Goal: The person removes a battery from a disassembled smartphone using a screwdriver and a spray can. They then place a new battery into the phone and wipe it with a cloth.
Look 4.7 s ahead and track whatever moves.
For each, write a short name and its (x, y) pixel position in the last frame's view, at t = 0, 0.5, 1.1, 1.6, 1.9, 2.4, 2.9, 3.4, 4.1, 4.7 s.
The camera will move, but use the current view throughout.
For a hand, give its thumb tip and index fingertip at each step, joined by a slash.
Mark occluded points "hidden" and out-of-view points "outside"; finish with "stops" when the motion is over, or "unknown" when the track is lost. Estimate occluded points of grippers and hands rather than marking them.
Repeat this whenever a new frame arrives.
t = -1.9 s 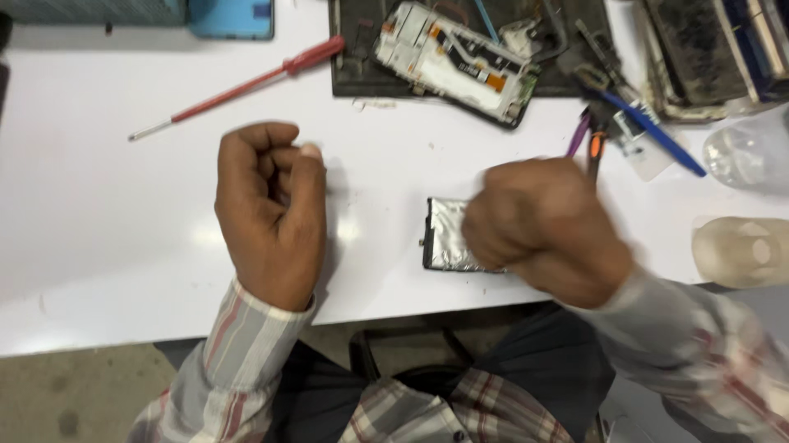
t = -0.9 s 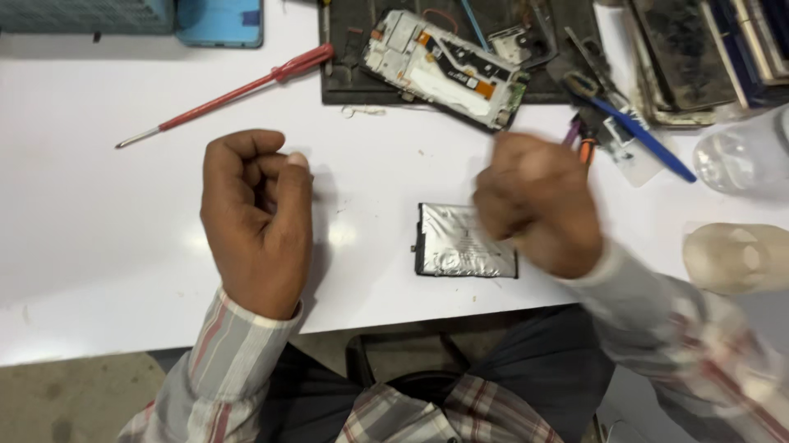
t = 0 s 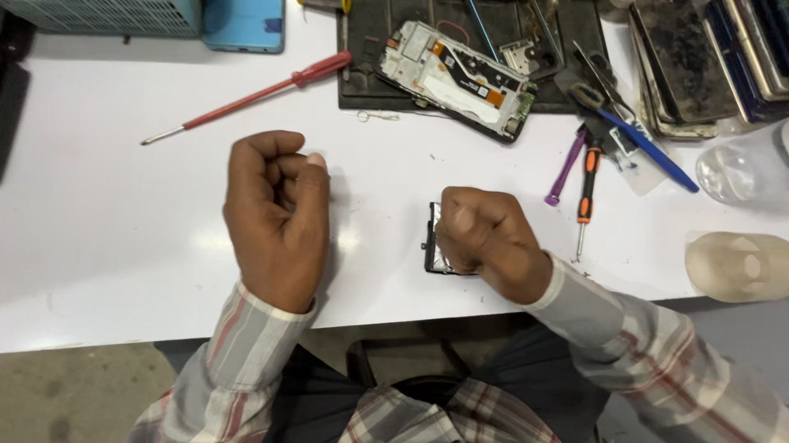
silver phone battery with black edges: (454, 239) (454, 239) (454, 239) (499, 189) (469, 193) (445, 197) (410, 193) (422, 184) stops
left hand: (318, 158)/(301, 146) (311, 158)/(297, 147) (312, 160)/(296, 148) (329, 161)/(320, 148) (433, 211)/(435, 212) (416, 214)/(415, 222) (383, 202)/(378, 213) (394, 192)/(381, 200) (376, 154)/(360, 133) (367, 128)/(361, 141)
right hand: (460, 206)/(471, 240) (539, 162)/(512, 190) (505, 281)/(500, 218) (529, 189)/(525, 194) (506, 198)/(486, 204) (503, 200)/(473, 209) (608, 163)/(500, 165) (484, 206)/(487, 197) (477, 202)/(481, 177) (484, 180)/(476, 181)

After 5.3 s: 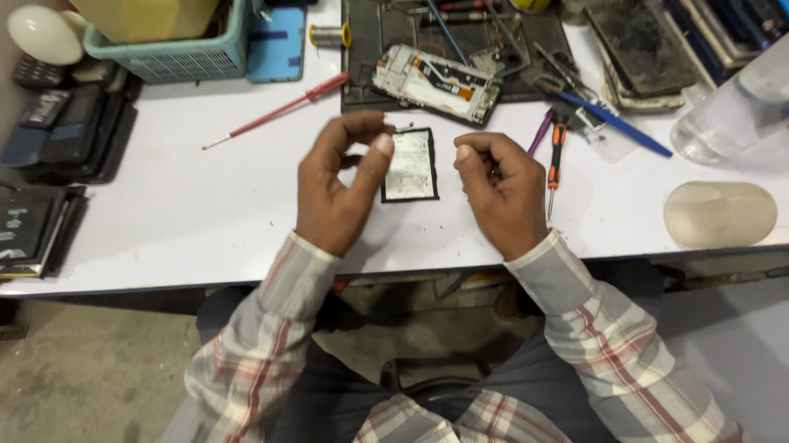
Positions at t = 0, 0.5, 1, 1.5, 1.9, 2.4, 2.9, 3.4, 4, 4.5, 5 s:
silver phone battery with black edges: (409, 165) (409, 165) (413, 153) (367, 221) (305, 308) (303, 334) (303, 323) (298, 348) (411, 168) (401, 172) (401, 172)
red patterned cloth: hidden hidden hidden hidden hidden (270, 281) (270, 281) (316, 297) (508, 300) (384, 271) (384, 244)
left hand: (386, 145)/(380, 122) (400, 216)/(384, 171) (388, 150)/(390, 164) (336, 222)/(335, 211) (285, 314)/(294, 305) (286, 336)/(295, 329) (285, 326)/(293, 322) (271, 340)/(283, 333) (401, 155)/(388, 170) (396, 291)/(401, 249) (403, 295)/(401, 259)
right hand: (459, 152)/(457, 147) (439, 185)/(444, 149) (421, 140)/(426, 152) (385, 224)/(381, 220) (325, 311)/(318, 301) (314, 330)/(313, 325) (300, 239)/(308, 239) (352, 278)/(352, 256) (590, 272)/(590, 261) (421, 313)/(413, 291) (433, 304)/(418, 289)

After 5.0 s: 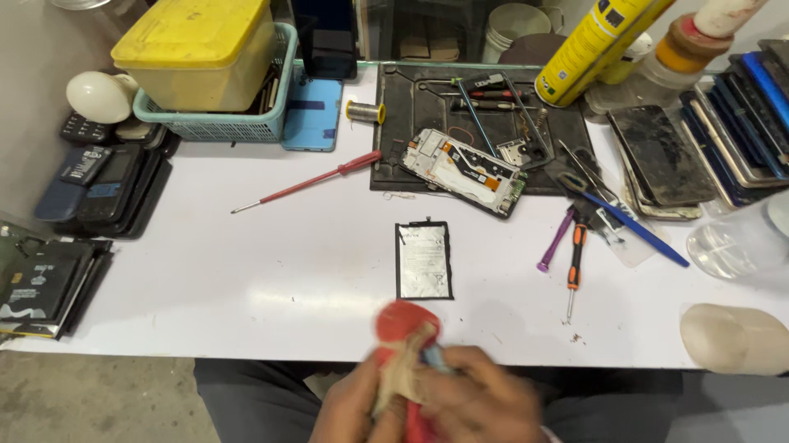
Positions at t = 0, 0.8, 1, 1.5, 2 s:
silver phone battery with black edges: (423, 261) (431, 240) (421, 245) (439, 293) (438, 287)
red patterned cloth: (409, 361) (479, 302) (506, 284) (487, 255) (489, 283)
left hand: (416, 388)/(414, 344) (440, 244)/(415, 238) (431, 251)/(424, 228) (398, 279)/(462, 252) (400, 267)/(452, 248)
right hand: (443, 396)/(429, 378) (477, 319)/(474, 280) (504, 286)/(506, 253) (465, 237)/(467, 229) (476, 234)/(481, 238)

